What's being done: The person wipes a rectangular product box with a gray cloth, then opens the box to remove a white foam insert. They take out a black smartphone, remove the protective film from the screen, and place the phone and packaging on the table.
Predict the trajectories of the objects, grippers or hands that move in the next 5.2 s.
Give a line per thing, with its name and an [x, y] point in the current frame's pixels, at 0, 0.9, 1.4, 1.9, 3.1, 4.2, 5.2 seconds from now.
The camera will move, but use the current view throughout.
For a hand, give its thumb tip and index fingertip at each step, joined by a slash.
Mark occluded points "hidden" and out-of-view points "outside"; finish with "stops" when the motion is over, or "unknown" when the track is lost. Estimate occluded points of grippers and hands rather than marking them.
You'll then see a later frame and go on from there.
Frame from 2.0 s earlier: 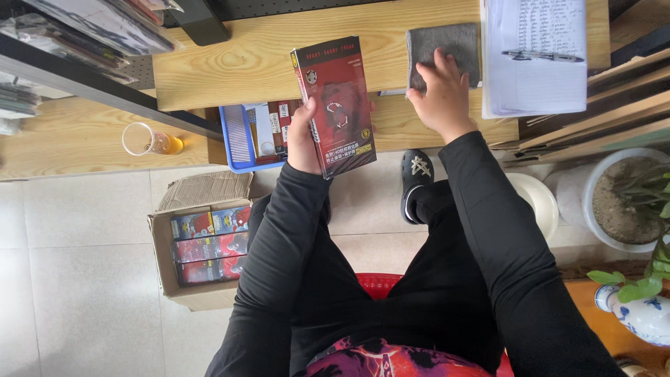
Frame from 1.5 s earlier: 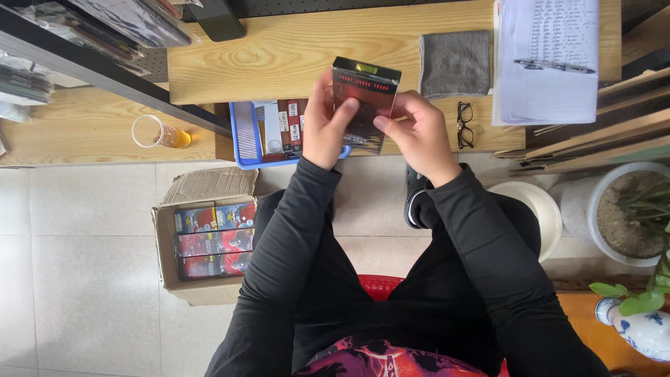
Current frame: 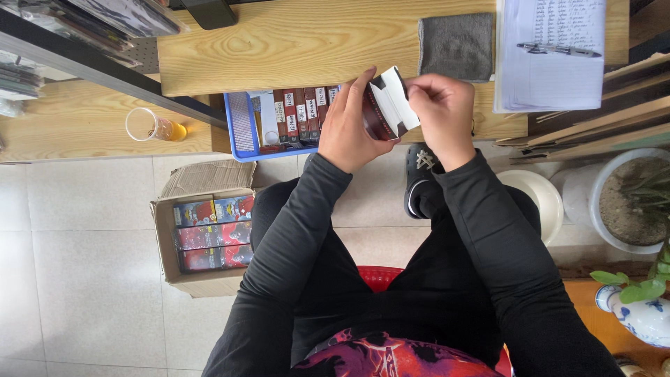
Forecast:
red and black product box: [383, 108] [374, 97] [359, 88] [403, 56] [371, 66] [291, 54] [291, 44]
stack of white sleeves: hidden hidden hidden hidden [440, 72] [463, 49] [402, 69]
left hand: [394, 146]/[372, 74] [390, 138]/[360, 65] [371, 120]/[332, 57] [357, 95]/[358, 84] [335, 69]/[324, 88] [295, 75]/[293, 76] [399, 112]/[364, 43]
right hand: [413, 95]/[402, 95] [404, 99]/[385, 97] [372, 117]/[387, 116] [458, 64]/[474, 69] [445, 62]/[445, 69] [507, 38]/[509, 41] [414, 59]/[424, 46]

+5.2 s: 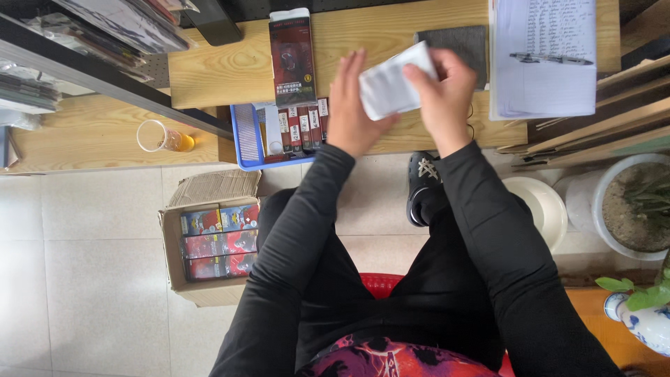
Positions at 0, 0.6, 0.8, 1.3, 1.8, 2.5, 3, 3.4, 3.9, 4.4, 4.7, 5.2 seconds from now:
stack of white sleeves: [397, 81] [357, 41] [362, 41] [363, 49] [367, 50] [362, 50] [360, 37] [358, 59] [356, 54] stops
left hand: [395, 121]/[360, 57] [394, 74]/[332, 36] [390, 77]/[338, 37] [372, 83]/[343, 44] [367, 84]/[349, 51] [374, 87]/[347, 53] [359, 79]/[353, 62] [377, 95]/[338, 66] [368, 111]/[353, 61] [355, 112]/[359, 63] [353, 107]/[356, 64] [357, 106]/[350, 60]
right hand: [408, 70]/[417, 58] [376, 78]/[374, 70] [383, 72]/[380, 54] [381, 74]/[384, 47] [383, 73]/[384, 59] [383, 74]/[385, 66] [383, 68]/[386, 46] [379, 72]/[377, 72] [375, 81]/[378, 83] [381, 91]/[388, 82] [380, 87]/[387, 76] [374, 87]/[386, 89]

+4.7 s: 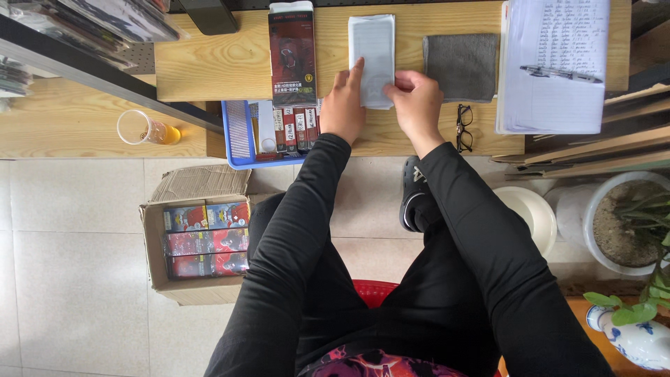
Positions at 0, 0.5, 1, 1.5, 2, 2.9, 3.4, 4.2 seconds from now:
single white sleeve: [373, 61] [373, 57] [378, 58] [372, 56] [375, 52] [391, 74] [384, 66] [347, 121]
left hand: [354, 109]/[361, 65] [359, 109]/[355, 60] [363, 111]/[352, 61] [369, 112]/[354, 68] [373, 112]/[357, 64] outside unknown
right hand: [385, 91]/[393, 79] [379, 91]/[391, 93] [389, 89]/[395, 94] [384, 86]/[392, 84] [394, 78]/[396, 78] [409, 119]/[412, 123] [407, 114]/[411, 120] [358, 166]/[356, 170]

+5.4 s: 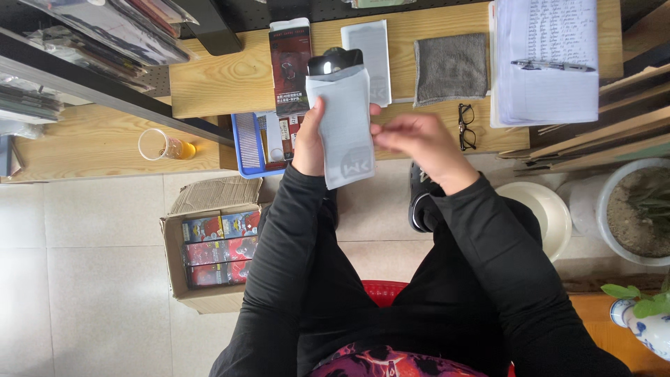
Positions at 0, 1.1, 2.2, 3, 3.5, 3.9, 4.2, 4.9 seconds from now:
single white sleeve: [343, 128] [396, 176] [410, 186] [406, 189] [397, 181] [375, 173] [371, 170] [319, 125]
black phone-shaped screen protector: [336, 63] [418, 113] [454, 100] [426, 120] [402, 149] [377, 144] [373, 143] [323, 119]
left hand: [319, 102]/[370, 104] [384, 136]/[423, 147] [404, 161]/[447, 185] [389, 141]/[448, 151] [375, 129]/[433, 141] [350, 121]/[403, 116] [348, 119]/[392, 113] [288, 100]/[337, 88]
right hand: [371, 144]/[373, 138] [458, 121]/[399, 79] [517, 67]/[463, 50] [481, 62]/[429, 60] [436, 92]/[395, 93] [415, 113]/[394, 77] [399, 142]/[387, 89] [339, 226]/[315, 188]

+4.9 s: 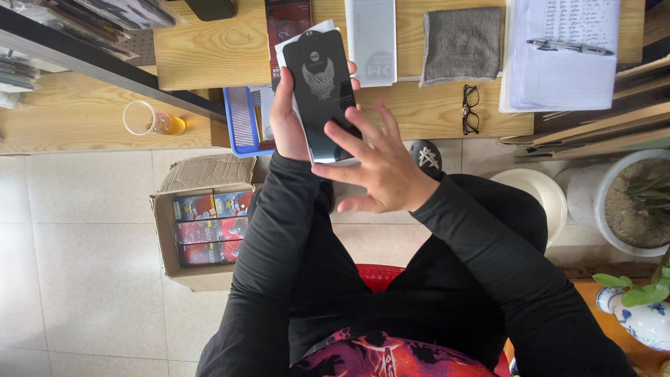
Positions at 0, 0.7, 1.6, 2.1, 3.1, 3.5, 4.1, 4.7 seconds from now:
single white sleeve: [319, 103] [373, 167] [366, 147] [368, 147] [377, 146] [373, 140] [364, 130] [330, 98]
black phone-shaped screen protector: [323, 96] [382, 132] [368, 118] [373, 119] [385, 131] [379, 127] [370, 115] [335, 96]
left hand: [286, 73]/[340, 61] [362, 99]/[401, 97] [342, 91]/[373, 81] [347, 88]/[395, 89] [367, 99]/[412, 114] [354, 99]/[404, 97] [339, 89]/[388, 84] [296, 75]/[351, 58]
right hand: [338, 213]/[313, 172] [416, 127]/[400, 66] [379, 162]/[353, 107] [391, 151]/[383, 86] [398, 141]/[377, 81] [406, 128]/[393, 69] [412, 113]/[400, 56] [385, 134]/[362, 91]

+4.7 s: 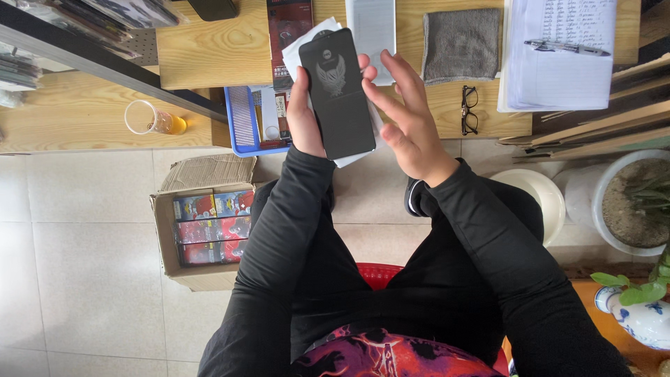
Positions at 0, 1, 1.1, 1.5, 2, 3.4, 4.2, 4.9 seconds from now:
single white sleeve: [332, 96] [315, 96] [310, 94] [311, 94] [323, 94] [380, 98] [365, 109] [365, 109]
black phone-shaped screen protector: [337, 94] [312, 80] [307, 78] [308, 80] [323, 85] [384, 133] [424, 114] [415, 112]
left hand: [299, 73]/[353, 57] [264, 68]/[305, 44] [259, 68]/[301, 43] [259, 69]/[301, 43] [283, 68]/[334, 60] [409, 130]/[387, 66] [384, 100]/[373, 59] [377, 90]/[372, 66]
right hand: [386, 132]/[364, 90] [371, 168]/[346, 124] [379, 159]/[356, 112] [378, 161]/[358, 112] [362, 189]/[338, 143] [392, 103]/[395, 57] [469, 74]/[407, 54] [453, 75]/[407, 57]

